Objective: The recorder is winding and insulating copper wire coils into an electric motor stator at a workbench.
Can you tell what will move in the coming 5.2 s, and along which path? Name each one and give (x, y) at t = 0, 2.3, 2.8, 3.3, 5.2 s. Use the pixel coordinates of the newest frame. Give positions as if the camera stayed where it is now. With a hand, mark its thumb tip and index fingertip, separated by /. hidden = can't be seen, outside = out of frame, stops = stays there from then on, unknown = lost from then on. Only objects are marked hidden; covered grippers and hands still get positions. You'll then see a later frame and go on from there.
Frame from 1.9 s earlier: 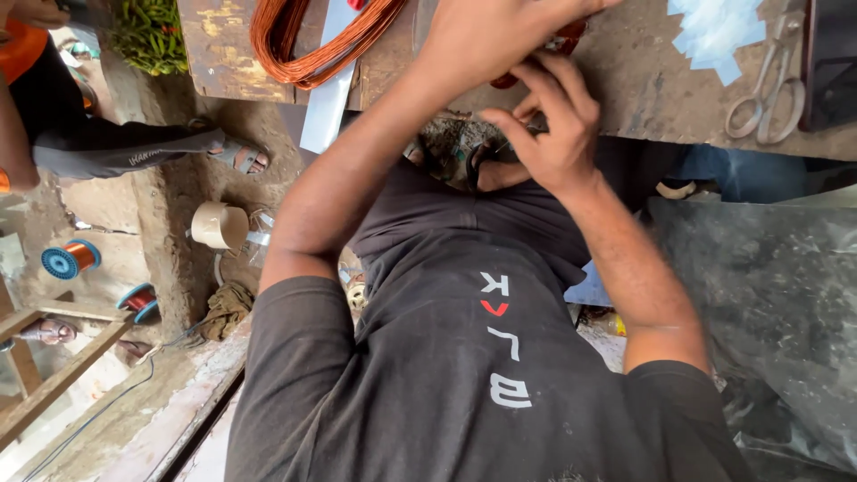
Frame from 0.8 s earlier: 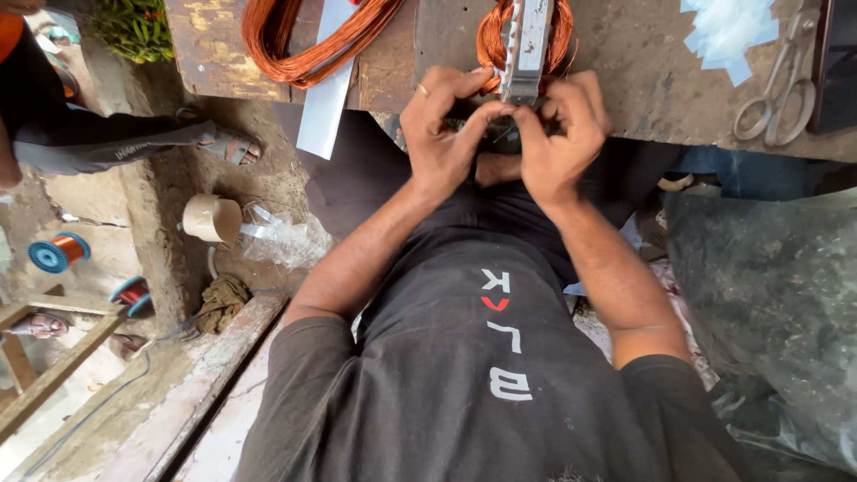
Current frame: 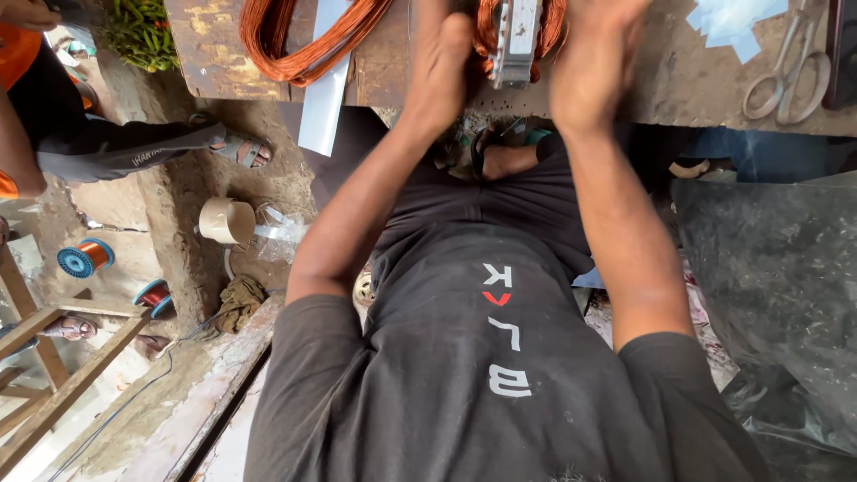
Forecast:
grey metal stator core with white label: hidden hidden hidden outside (517, 20)
left hand: (461, 40)/outside outside unknown

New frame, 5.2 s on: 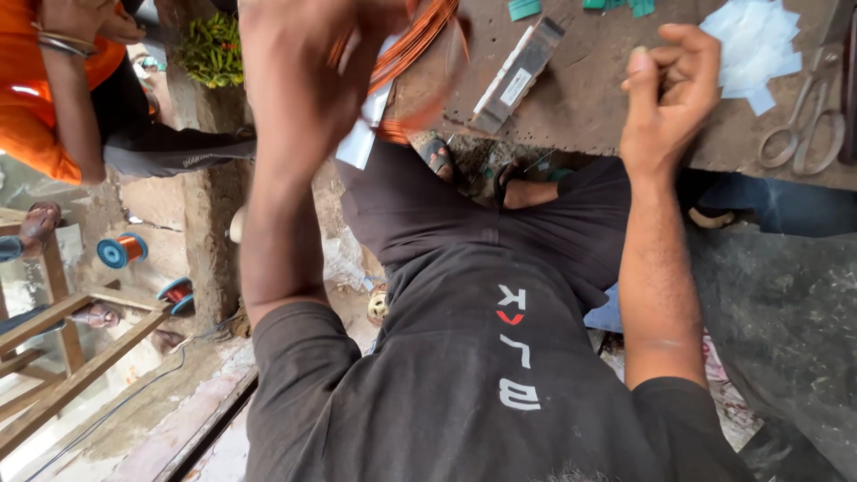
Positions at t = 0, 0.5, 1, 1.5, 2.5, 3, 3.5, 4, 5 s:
small copper wire coil: (412, 80) (532, 199) (534, 182) (560, 186) (573, 134) (591, 142) (632, 166) (577, 100) (557, 82)
left hand: (395, 8)/(390, 22) (492, 214)/(496, 189) (474, 159)/(478, 173) (457, 147)/(456, 172) (510, 82)/(511, 129) (519, 92)/(533, 130) (463, 33)/(464, 44) (488, 74)/(483, 72) (485, 61)/(476, 61)
right hand: (641, 54)/(661, 41) (558, 194)/(554, 181) (573, 206)/(579, 193) (693, 225)/(655, 213) (587, 166)/(595, 152) (538, 170)/(555, 159) (584, 172)/(596, 175) (525, 111)/(533, 105) (526, 102)/(534, 98)

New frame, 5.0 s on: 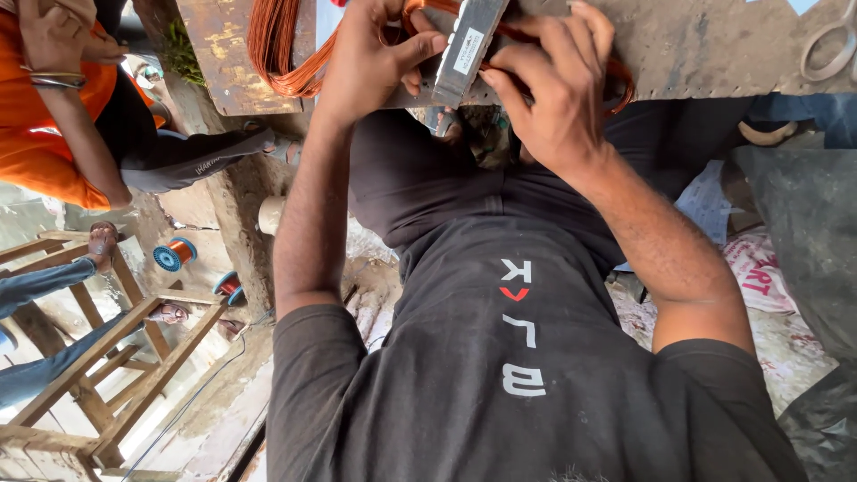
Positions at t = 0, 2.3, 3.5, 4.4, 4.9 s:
small copper wire coil: (525, 47) (527, 63) stops
left hand: (443, 32)/(434, 33) outside (500, 127)/(500, 113) (458, 18)/outside (456, 18)/(456, 0)
right hand: (496, 74)/(505, 67) outside (561, 113)/(576, 87) (514, 48)/(516, 33) (544, 46)/(533, 31)

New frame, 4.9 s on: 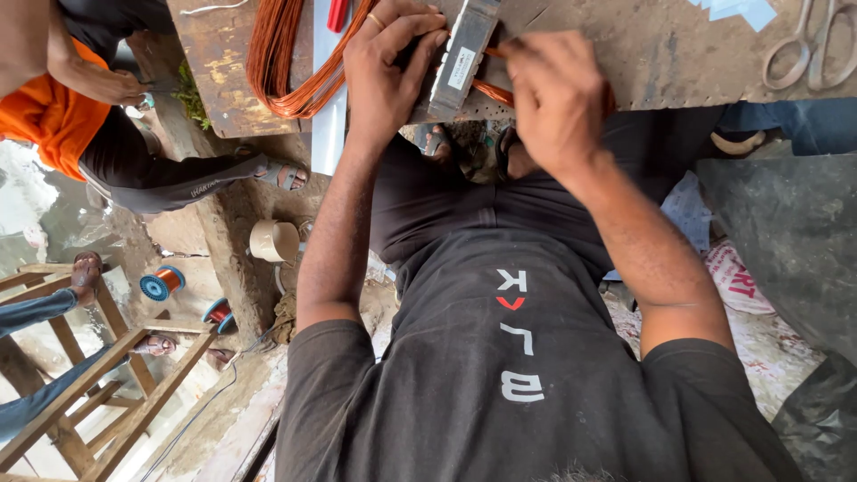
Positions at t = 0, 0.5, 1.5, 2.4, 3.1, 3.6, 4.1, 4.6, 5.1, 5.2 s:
small copper wire coil: (501, 75) (508, 84) (508, 84) (508, 65) (508, 66) (515, 77) (531, 86) stops
left hand: (439, 35)/(438, 19) (417, 29)/(419, 19) (430, 100)/(429, 99) (426, 76)/(436, 62) (432, 78)/(439, 63) (424, 31)/(409, 7) (431, 31)/(429, 9) stops

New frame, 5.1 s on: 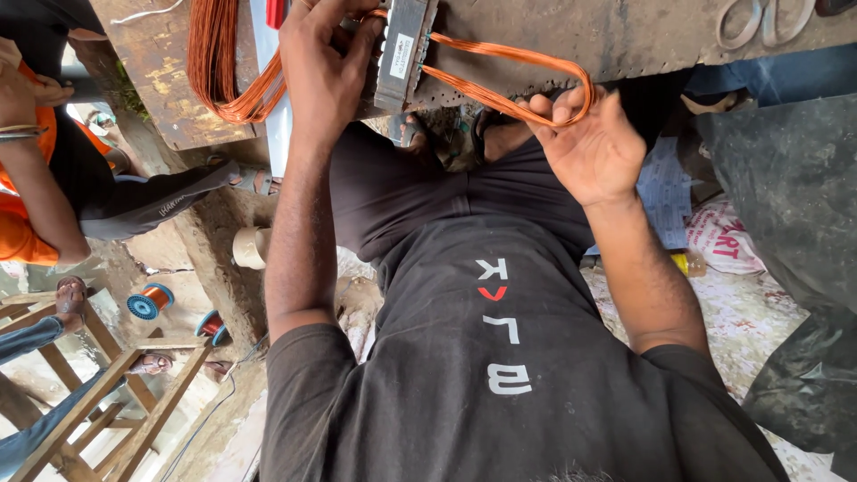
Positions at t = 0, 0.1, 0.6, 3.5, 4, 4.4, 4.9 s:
small copper wire coil: (490, 70) (490, 68) (487, 74) (509, 33) (514, 20) (462, 35) (457, 43)
right hand: (618, 96)/(579, 100) (603, 106)/(576, 110) (596, 118)/(574, 122) (509, 27)/(492, 25) (485, 49)/(480, 21) (428, 82)/(424, 76) (428, 90)/(425, 81)

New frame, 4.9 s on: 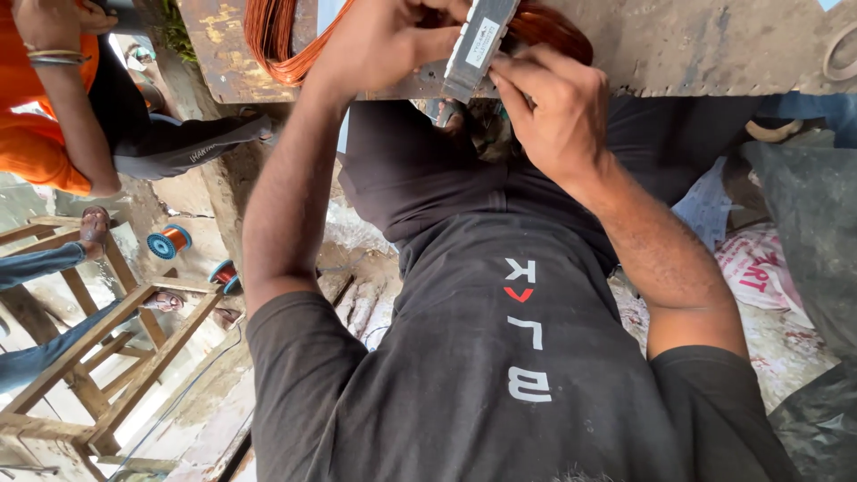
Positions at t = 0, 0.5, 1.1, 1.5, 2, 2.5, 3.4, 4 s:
small copper wire coil: (538, 29) (538, 24) (535, 18) (531, 18) (531, 15) (526, 17) (522, 17) (526, 48)
left hand: (476, 43)/(475, 34) (468, 27)/(470, 20) (460, 30)/(455, 24) (455, 17)/(455, 2) (459, 14)/outside (458, 13)/outside (456, 20)/outside (438, 21)/(451, 10)
right hand: (499, 77)/(498, 66) (497, 70)/(502, 57) (495, 76)/(501, 61) (500, 74)/(504, 65) (508, 61)/(506, 61) (499, 68)/(498, 62) (526, 93)/(527, 56) (578, 93)/(605, 86)

